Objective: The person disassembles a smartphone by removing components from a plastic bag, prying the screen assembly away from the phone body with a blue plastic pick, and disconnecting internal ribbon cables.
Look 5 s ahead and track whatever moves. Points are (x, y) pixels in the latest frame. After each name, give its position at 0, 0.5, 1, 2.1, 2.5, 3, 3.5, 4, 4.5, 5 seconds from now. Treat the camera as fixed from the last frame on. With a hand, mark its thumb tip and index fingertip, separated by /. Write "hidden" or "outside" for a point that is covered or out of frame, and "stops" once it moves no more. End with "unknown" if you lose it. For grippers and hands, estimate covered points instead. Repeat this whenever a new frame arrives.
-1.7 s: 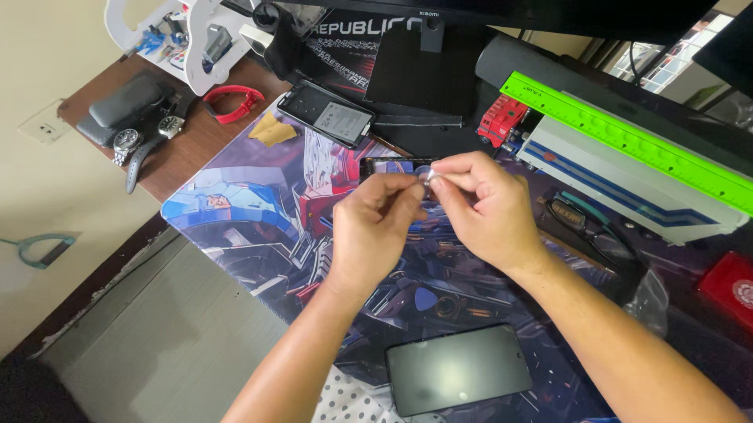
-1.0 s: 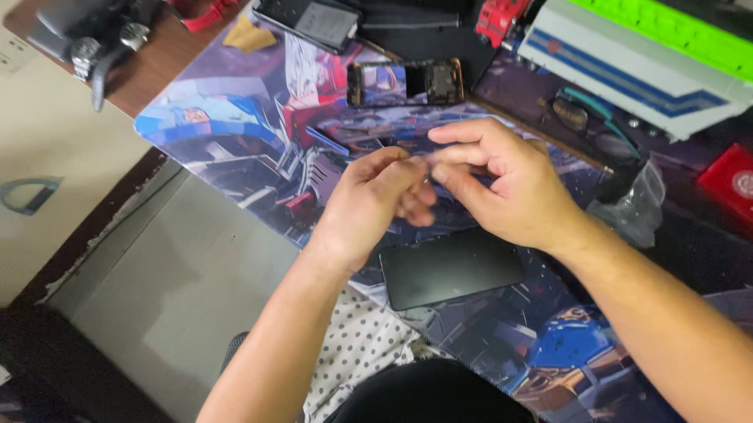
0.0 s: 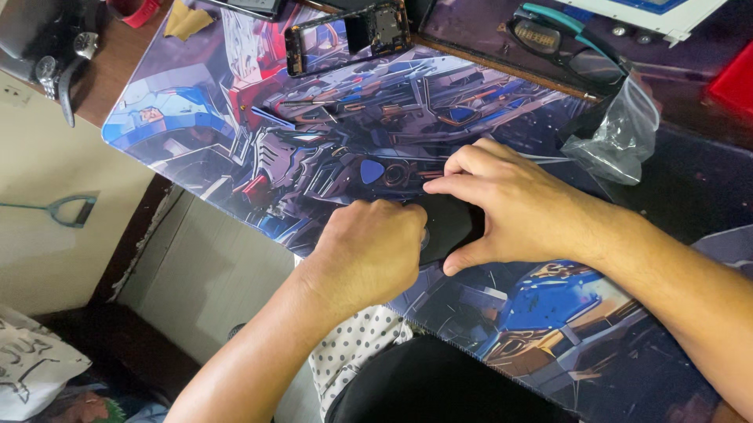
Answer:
black smartphone: (435, 229) (436, 208) (416, 143) (380, 102) (387, 106) (415, 76) (391, 104) (387, 107) (384, 116) (381, 118)
clear suction cup with metal ring: (424, 237) (416, 219) (410, 162) (361, 119) (353, 125) (361, 125) (369, 125) (373, 131) (376, 137) (374, 139)
left hand: (412, 244)/(404, 241) (415, 218)/(408, 240) (407, 154)/(415, 184) (370, 117)/(362, 161) (355, 126)/(347, 161) (363, 165)/(357, 182) (356, 117)/(361, 129) (366, 123)/(365, 127) (369, 130)/(380, 160) (367, 127)/(366, 160)
right hand: (457, 277)/(428, 191) (451, 248)/(431, 161) (464, 122)/(376, 115) (421, 20)/(336, 87) (433, 9)/(344, 78) outside/(368, 44) (427, 3)/(340, 77) (415, 14)/(339, 81) (403, 2)/(342, 85) (389, 21)/(342, 83)

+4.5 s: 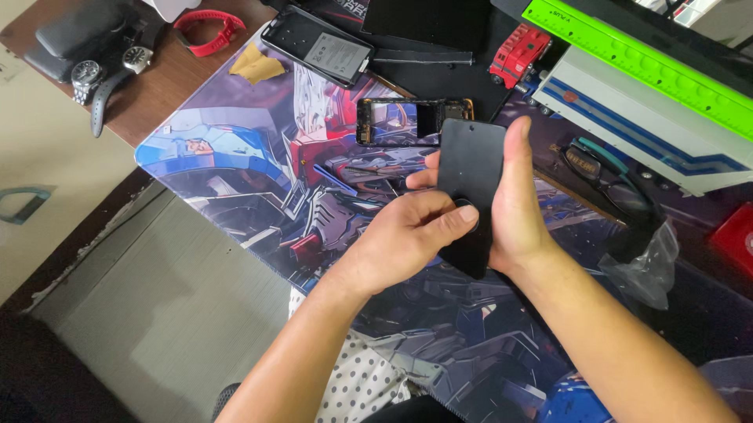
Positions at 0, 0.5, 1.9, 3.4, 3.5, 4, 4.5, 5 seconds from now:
black smartphone: (469, 194) (460, 192) (467, 193) (599, 146) (608, 149) (499, 179) (448, 188) (435, 181)
clear suction cup with metal ring: (466, 214) (457, 214) (463, 203) (578, 167) (585, 170) (485, 195) (432, 198) hidden
blue plastic pick: (441, 252) (441, 252) (441, 252) (441, 252) (441, 252) (432, 247) (415, 184) (419, 185)
left hand: (467, 208)/(459, 234) (453, 201)/(445, 231) (468, 203)/(446, 211) (462, 208)/(462, 201) (441, 232)/(442, 222) (436, 258)/(418, 240) (412, 191)/(411, 190) (415, 192)/(408, 186)
right hand: (542, 115)/(441, 159) (515, 123)/(436, 155) (480, 195)/(444, 155) (614, 154)/(567, 117) (624, 157)/(578, 118) (512, 180)/(482, 141) (443, 203)/(441, 146) (426, 207)/(429, 146)

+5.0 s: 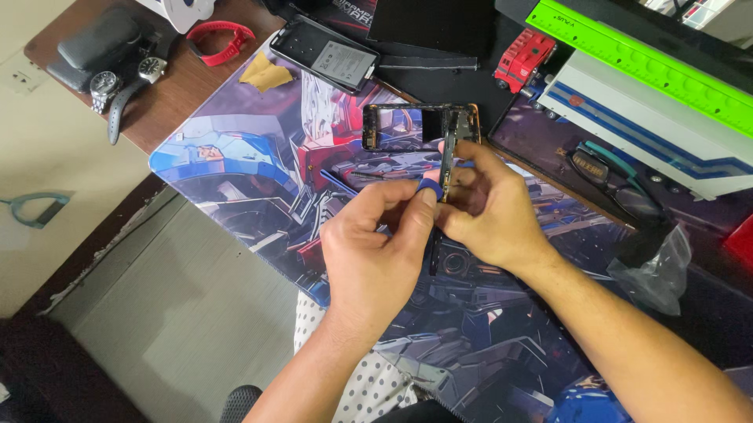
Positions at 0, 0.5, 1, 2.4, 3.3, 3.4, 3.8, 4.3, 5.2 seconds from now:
black smartphone: (445, 186) (443, 186) (437, 188) (429, 198) (441, 189) (442, 189) (455, 184) (472, 180) (473, 180)
blue plastic pick: (429, 188) (426, 192) (409, 203) (388, 220) (411, 244) (413, 247) (424, 258) hidden hidden
left hand: (425, 195)/(419, 189) (422, 198)/(413, 193) (407, 211)/(402, 211) (392, 228)/(392, 222) (414, 258)/(411, 260) (414, 262)/(411, 264) (427, 265)/(420, 269) (446, 244)/(426, 260) (442, 274)/(430, 273)
right hand: (436, 211)/(439, 151) (433, 210)/(443, 148) (419, 213)/(440, 148) (414, 227)/(444, 154) (421, 204)/(448, 149) (421, 204)/(448, 149) (437, 197)/(465, 148) (445, 202)/(476, 154) (445, 206)/(479, 149)

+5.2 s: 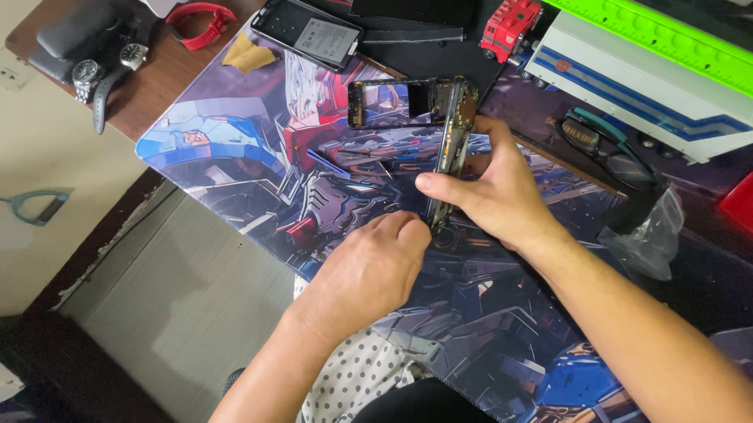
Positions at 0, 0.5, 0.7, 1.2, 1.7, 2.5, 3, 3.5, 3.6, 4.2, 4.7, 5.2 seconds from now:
black smartphone: (453, 155) (449, 157) (446, 157) (448, 159) (456, 156) (453, 157) (464, 152) (466, 147) (468, 144) (478, 149) stops
clear suction cup with metal ring: hidden hidden hidden hidden (443, 169) (438, 166) (447, 162) (448, 155) (451, 155) (467, 157) (476, 151) (466, 157)
blue plastic pick: hidden (417, 221) hidden hidden hidden hidden hidden hidden hidden hidden (445, 243) (446, 234)
left hand: (421, 249)/(409, 249) (420, 225)/(408, 243) (416, 224)/(411, 249) (414, 222)/(413, 250) (433, 248)/(419, 258) (416, 248)/(399, 256) (416, 242)/(410, 239) (417, 235)/(412, 234) (414, 237)/(412, 231) (410, 218)/(405, 216) (423, 243)/(433, 257) (427, 232)/(432, 249)
right hand: (425, 183)/(459, 124) (420, 188)/(458, 124) (419, 190)/(456, 125) (421, 191)/(459, 124) (438, 185)/(456, 124) (430, 189)/(455, 119) (443, 173)/(462, 123) (452, 161)/(463, 120) (455, 159)/(463, 121) (487, 168)/(458, 118) (502, 143)/(462, 117) (485, 154)/(463, 113)

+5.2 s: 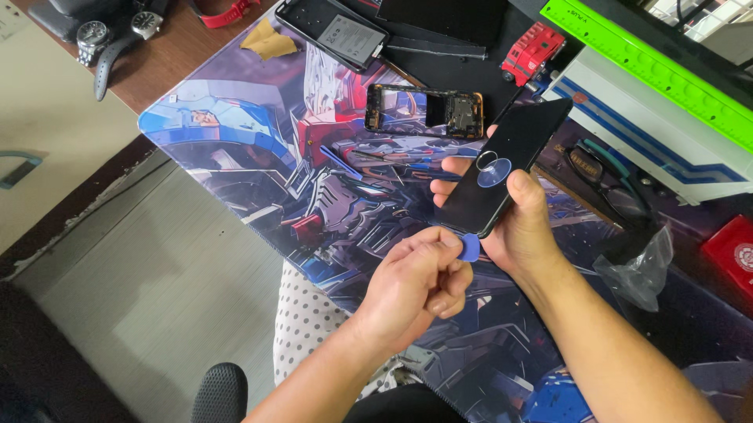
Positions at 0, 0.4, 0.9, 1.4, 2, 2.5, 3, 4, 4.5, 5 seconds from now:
black smartphone: (504, 167) (507, 172) (508, 180) (514, 179) (519, 182) (521, 176) (523, 177) (525, 175) (519, 177) (496, 185)
clear suction cup with metal ring: (493, 172) (487, 178) (497, 191) (499, 194) (506, 198) (511, 192) (510, 189) (509, 185) (502, 192) (489, 199)
blue plastic pick: (468, 247) (459, 245) (449, 243) (440, 241) (429, 215) (427, 227) (448, 245) (461, 252) (437, 237) (428, 225)
left hand: (449, 242)/(453, 260) (432, 226)/(443, 250) (451, 239)/(462, 268) (429, 224)/(441, 247) (418, 204)/(419, 228) (422, 222)/(429, 247) (442, 237)/(444, 261) (453, 242)/(458, 267) (427, 217)/(435, 239) (426, 221)/(419, 226)
right hand: (519, 173)/(491, 127) (499, 193)/(483, 131) (536, 163)/(484, 128) (547, 165)/(487, 123) (552, 167)/(481, 129) (570, 166)/(494, 123) (570, 168)/(503, 121) (572, 170)/(507, 123) (565, 172)/(491, 123) (547, 163)/(457, 141)

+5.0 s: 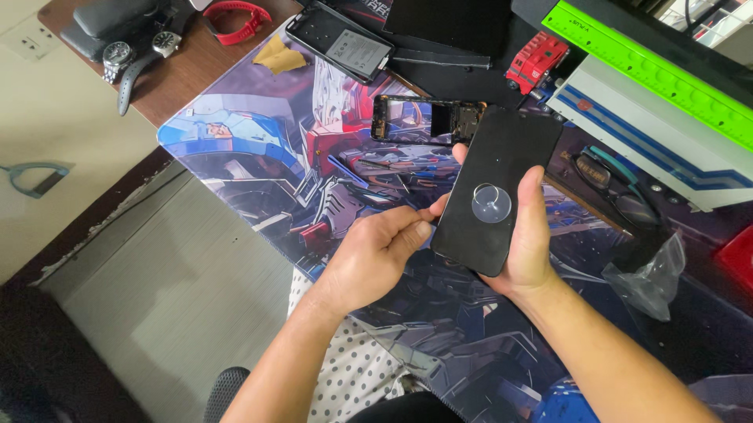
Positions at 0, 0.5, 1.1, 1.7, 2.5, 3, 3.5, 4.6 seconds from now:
black smartphone: (497, 190) (482, 195) (496, 189) (484, 190) (480, 183) (478, 183) (478, 190) (486, 184)
clear suction cup with metal ring: (491, 204) (480, 209) (491, 207) (481, 204) (477, 199) (468, 206) hidden (484, 200)
left hand: (428, 226)/(421, 231) (421, 222)/(417, 233) (431, 235)/(420, 245) (424, 226)/(421, 238) (420, 218)/(413, 235) (426, 221)/(420, 227) (431, 204)/(424, 213) (444, 175)/(431, 194)
right hand: (546, 168)/(458, 148) (541, 172)/(449, 155) (565, 175)/(467, 145) (546, 170)/(462, 146) (536, 158)/(453, 155) (463, 178)/(460, 179) (460, 187)/(457, 190) (460, 187)/(460, 182)

